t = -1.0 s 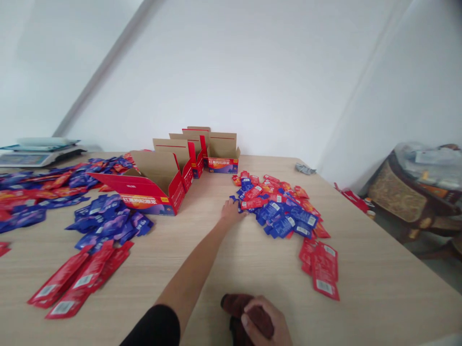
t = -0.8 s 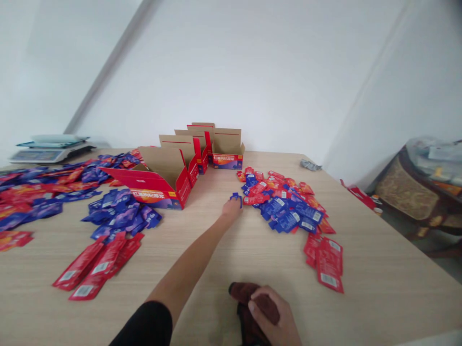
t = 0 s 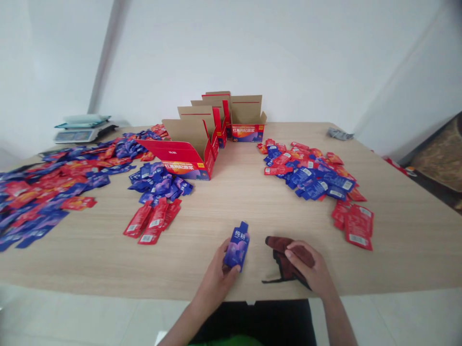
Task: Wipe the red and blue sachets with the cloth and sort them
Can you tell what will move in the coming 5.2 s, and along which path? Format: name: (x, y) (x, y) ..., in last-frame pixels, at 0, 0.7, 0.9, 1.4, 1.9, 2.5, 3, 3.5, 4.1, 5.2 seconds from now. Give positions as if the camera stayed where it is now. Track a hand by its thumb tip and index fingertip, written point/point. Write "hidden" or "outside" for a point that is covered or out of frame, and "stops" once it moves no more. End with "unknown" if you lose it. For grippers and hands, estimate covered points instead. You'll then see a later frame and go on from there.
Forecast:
brown cloth: (289, 258) (289, 238) (240, 248) (244, 214) (240, 219) (234, 224) (229, 265) (236, 226) (240, 209) (281, 224)
blue sachet: (237, 248) (241, 255) (239, 261) (239, 258) stops
left hand: (237, 265)/(232, 239) (242, 303)/(244, 283) (240, 302)/(242, 285) (240, 301)/(244, 285) (240, 300)/(244, 285) (239, 301)/(244, 285) (240, 301)/(244, 289) (239, 300)/(244, 286) (239, 299)/(244, 285) (240, 239)/(236, 228)
right hand: (288, 253)/(288, 250) (289, 232)/(292, 230) (244, 252)/(245, 246) (245, 222)/(242, 217) (242, 225)/(239, 223) (237, 229)/(234, 227) (233, 270)/(229, 268) (238, 236)/(235, 230) (241, 216)/(238, 212) (281, 222)/(285, 219)

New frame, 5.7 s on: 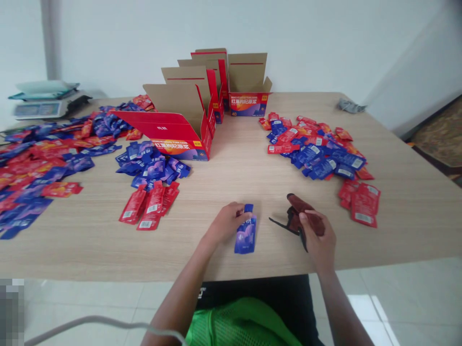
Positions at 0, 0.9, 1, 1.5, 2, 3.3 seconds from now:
brown cloth: (302, 217) (271, 222) (242, 243) (258, 194) (247, 207) (242, 237)
blue sachet: (245, 233) (252, 232) (253, 227) (252, 234) stops
left hand: (250, 214)/(247, 218) (256, 284)/(259, 270) (254, 281)/(258, 270) (251, 279)/(257, 270) stops
right hand: (302, 216)/(306, 212) (271, 229)/(272, 222) (250, 246)/(247, 241) (258, 202)/(256, 197) (251, 213)/(248, 210) (245, 241)/(242, 239)

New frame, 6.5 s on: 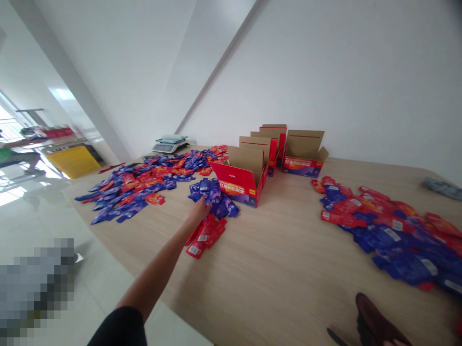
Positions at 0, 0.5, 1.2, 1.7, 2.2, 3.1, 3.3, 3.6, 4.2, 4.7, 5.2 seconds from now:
brown cloth: hidden hidden outside outside outside (331, 322) (287, 314) (306, 263) (291, 262) (283, 296) (279, 329)
blue sachet: hidden hidden (388, 236) (405, 254) (302, 312) (294, 316) (294, 313) (295, 314) (295, 314) (294, 321) (293, 314)
left hand: (212, 204)/(209, 199) (291, 276)/(282, 280) (412, 270)/(402, 250) (414, 260)/(398, 262) (307, 331)/(297, 318) outside outside outside outside outside outside

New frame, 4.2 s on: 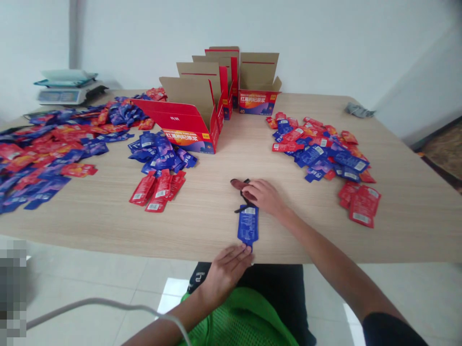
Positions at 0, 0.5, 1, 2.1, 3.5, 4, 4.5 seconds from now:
brown cloth: (245, 191) (240, 216) (236, 237) (288, 206) hidden hidden hidden
blue sachet: (248, 224) (248, 228) (248, 224) (247, 235) (131, 143) (148, 146) hidden
left hand: (248, 267)/(256, 259) (249, 266)/(256, 259) (247, 266)/(256, 259) (247, 266)/(255, 254) (126, 141)/(131, 142) (154, 151)/(152, 151) (158, 189)/(158, 185)
right hand: (247, 196)/(245, 194) (243, 219)/(241, 218) (244, 237)/(239, 236) (287, 206)/(291, 203) unknown

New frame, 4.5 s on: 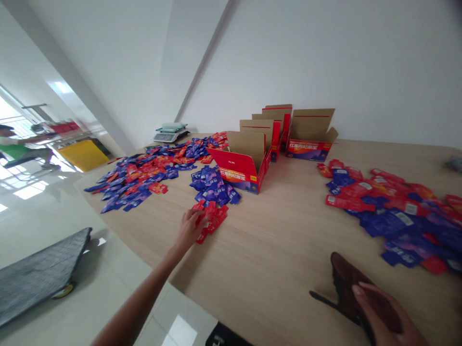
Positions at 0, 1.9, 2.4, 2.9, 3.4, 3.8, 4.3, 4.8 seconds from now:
brown cloth: hidden (359, 343) outside (367, 345) (331, 292) (279, 275) (274, 302) (291, 239)
blue sachet: hidden hidden (285, 285) (291, 300) (290, 295) stops

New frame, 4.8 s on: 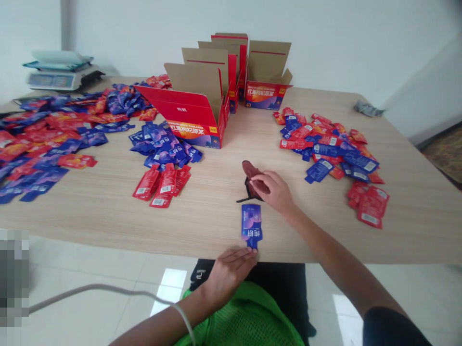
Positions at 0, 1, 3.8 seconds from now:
brown cloth: (253, 181) (240, 236) hidden
blue sachet: (252, 223) (250, 223) (146, 136)
left hand: (251, 267)/(261, 259) (252, 267)/(258, 263) (142, 129)/(147, 132)
right hand: (254, 189)/(251, 184) (246, 237)/(241, 235) unknown

